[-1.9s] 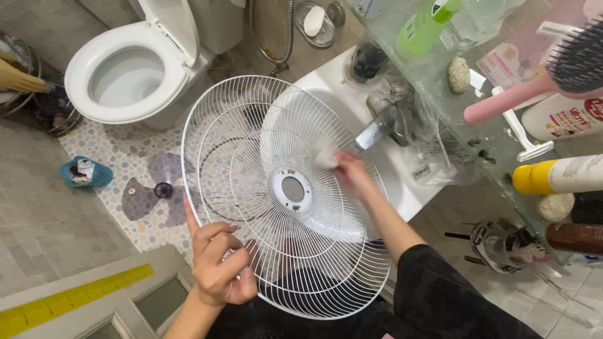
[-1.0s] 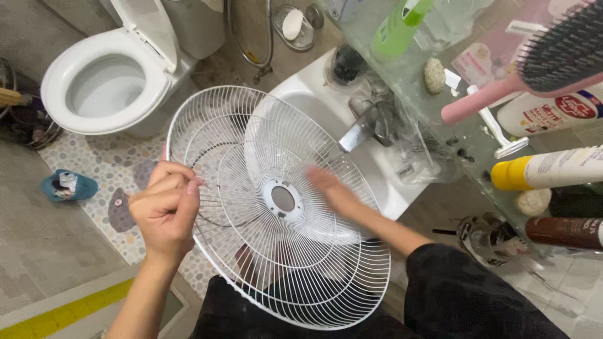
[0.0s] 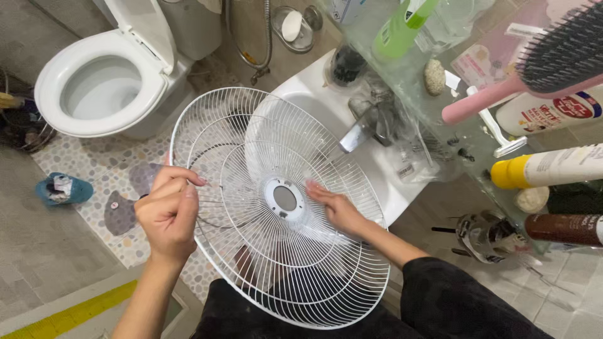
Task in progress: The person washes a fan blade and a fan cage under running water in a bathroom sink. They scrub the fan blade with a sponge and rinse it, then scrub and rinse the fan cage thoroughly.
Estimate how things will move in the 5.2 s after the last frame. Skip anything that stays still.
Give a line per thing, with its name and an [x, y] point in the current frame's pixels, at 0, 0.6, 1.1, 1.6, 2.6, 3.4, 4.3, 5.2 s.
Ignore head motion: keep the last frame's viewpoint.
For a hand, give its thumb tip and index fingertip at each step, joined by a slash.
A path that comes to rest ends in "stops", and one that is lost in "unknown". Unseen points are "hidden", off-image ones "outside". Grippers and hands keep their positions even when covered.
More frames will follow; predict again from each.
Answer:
white wire fan cage: [284, 200] [284, 202] [283, 203] [283, 204] [286, 199] [262, 200] [252, 200] [251, 197]
small white sponge: hidden [331, 151] [330, 156] [329, 163] hidden [352, 196] [337, 193] [336, 189]
left hand: [194, 187]/[192, 212] [187, 193]/[188, 216] [186, 196]/[186, 218] [189, 199]/[189, 221] [215, 191]/[212, 213] [145, 201]/[146, 220] [136, 209]/[137, 228] [138, 213]/[137, 232]
right hand: [335, 205]/[311, 187] [347, 149]/[337, 144] [337, 195]/[319, 183] [342, 186]/[327, 179] [333, 190]/[313, 172] [348, 166]/[333, 173] [327, 166]/[313, 168] [317, 167]/[307, 170]

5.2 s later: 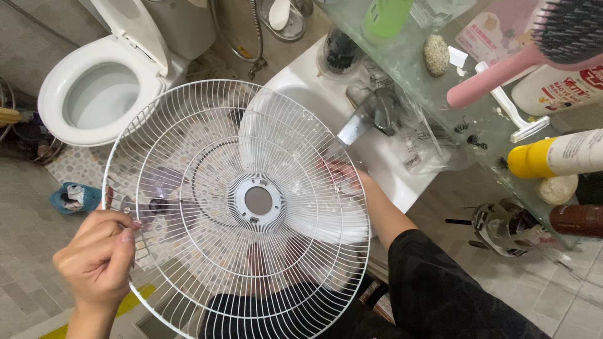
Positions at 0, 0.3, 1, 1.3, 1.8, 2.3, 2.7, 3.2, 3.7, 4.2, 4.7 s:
white wire fan cage: [256, 201] [254, 201] [254, 198] [254, 198] [260, 206] [255, 189] [257, 198] [246, 197] [257, 194] [268, 206] [275, 200]
small white sponge: [349, 186] [345, 189] [345, 190] [345, 190] [345, 190] [336, 186] [337, 190] [338, 182] [338, 173] [338, 166] [332, 166]
left hand: [132, 227]/[133, 247] [124, 231]/[123, 252] [125, 230]/[126, 251] [119, 227]/[128, 252] [166, 274]/[151, 243] [144, 252]/[104, 198] [149, 241]/[113, 202] [118, 236]/[102, 201] [129, 211]/[129, 155] [149, 184]/[148, 131] [174, 167]/[156, 104]
right hand: [327, 164]/[317, 167] [324, 161]/[312, 165] [323, 160]/[315, 165] [326, 160]/[316, 166] [330, 165]/[317, 170] [334, 157]/[325, 162] [331, 165]/[325, 171] [339, 163]/[334, 170] [326, 140]/[332, 144] [345, 136]/[343, 139] [319, 159]/[321, 157]

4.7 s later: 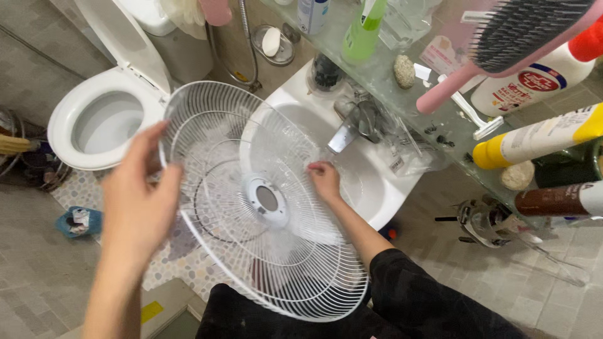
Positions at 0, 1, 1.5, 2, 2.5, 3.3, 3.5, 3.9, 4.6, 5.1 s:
white wire fan cage: [267, 199] [278, 195] [276, 199] [278, 201] [277, 205] [274, 198] [272, 197] [275, 199] [280, 199] [275, 200]
small white sponge: [323, 175] [308, 177] [315, 169] [322, 161] [312, 170] [295, 186] [290, 190] hidden hidden hidden
left hand: [179, 173]/[163, 123] [206, 180]/[187, 116] [193, 176]/[180, 116] [179, 156]/[171, 112] [199, 249]/[155, 224] [212, 205]/[212, 232] [198, 183]/[198, 208] [189, 156]/[189, 190] [173, 118]/[176, 159] [164, 113]/[171, 146]
right hand: [311, 169]/[313, 168] [306, 183]/[305, 174] [309, 162]/[309, 156] [322, 165]/[319, 158] [326, 152]/[327, 148] [328, 172]/[327, 167] [292, 190]/[291, 184] [306, 182]/[307, 176] [320, 169]/[318, 160] [316, 167]/[313, 157]

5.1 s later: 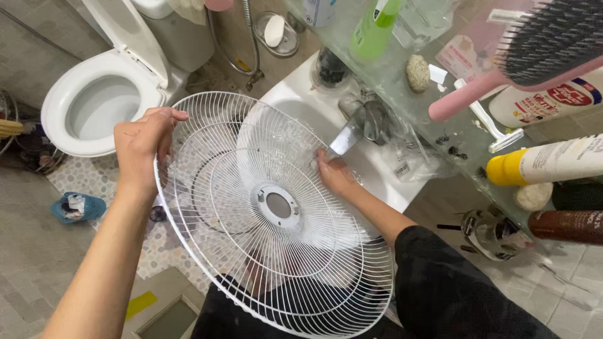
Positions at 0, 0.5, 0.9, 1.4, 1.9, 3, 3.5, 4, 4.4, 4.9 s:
white wire fan cage: [278, 206] [276, 207] [275, 214] [278, 210] [285, 215] [280, 218] [278, 216] [276, 215] [277, 218] [282, 222]
left hand: [162, 110]/[169, 146] [157, 129]/[175, 145] [122, 204]/[139, 177] [256, 295]/[237, 301] [261, 297]/[240, 306] [182, 156]/[182, 196] [175, 128]/[167, 168] [168, 109]/[175, 137] [163, 107]/[177, 127] [174, 225]/[156, 185]
right hand: [321, 165]/[318, 154] [276, 202]/[274, 184] [315, 164]/[315, 157] [311, 173]/[312, 163] [333, 187]/[325, 176] [300, 192]/[296, 184] [296, 200]/[294, 185] [294, 201]/[293, 187] [297, 203]/[295, 194] [326, 171]/[329, 167]

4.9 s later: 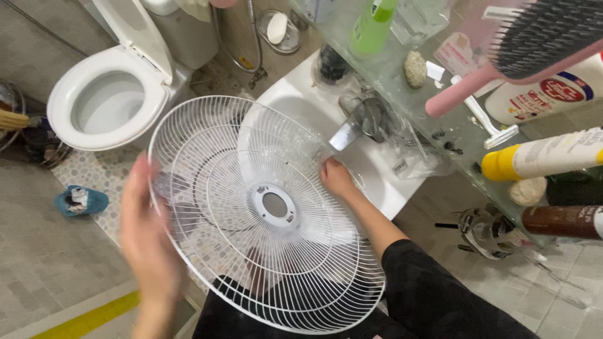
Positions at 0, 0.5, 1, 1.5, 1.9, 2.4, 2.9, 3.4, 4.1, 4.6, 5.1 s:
white wire fan cage: [274, 206] [266, 196] [271, 198] [271, 198] [275, 199] [279, 202] [280, 210] [275, 214] [279, 212] stops
small white sponge: hidden hidden [323, 153] [323, 154] [323, 154] [323, 155] [324, 161] [311, 213] [300, 201] [254, 199] [292, 177]
left hand: [168, 205]/[152, 166] [203, 206]/[201, 221] [184, 162]/[189, 181] [180, 155]/[186, 177] [182, 152]/[185, 178] [184, 157]/[187, 185] [171, 198]/[181, 222] [170, 237]/[159, 203] [181, 243]/[168, 208] [185, 242]/[169, 209] [189, 239]/[177, 211]
right hand: [323, 167]/[326, 163] [307, 174]/[305, 161] [314, 161]/[317, 155] [291, 177]/[292, 168] [293, 175]/[289, 162] [318, 142]/[317, 141] [314, 166]/[319, 156] [309, 222]/[307, 215] [297, 199]/[302, 195] [258, 199]/[254, 196] [295, 176]/[296, 171]

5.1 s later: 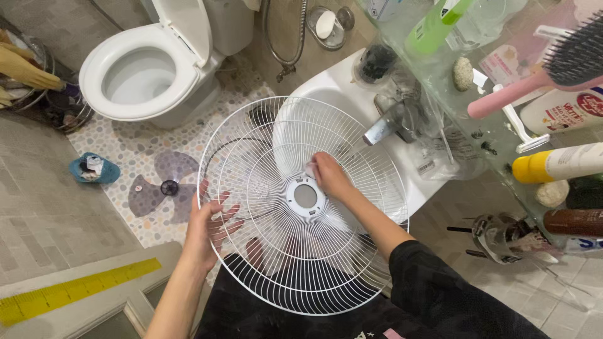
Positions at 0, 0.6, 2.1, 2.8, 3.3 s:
white wire fan cage: [305, 197] [309, 195] [207, 132] [240, 167] [266, 176]
small white sponge: [310, 169] [350, 164] hidden [346, 159] hidden
left hand: [217, 210]/[204, 184] [269, 252]/[261, 255] outside/[28, 116] [85, 187]/[109, 202] [137, 208]/[151, 234]
right hand: [314, 168]/[315, 163] [355, 167]/[355, 155] [330, 166]/[332, 157] [351, 148]/[345, 144] [339, 180]/[330, 156]

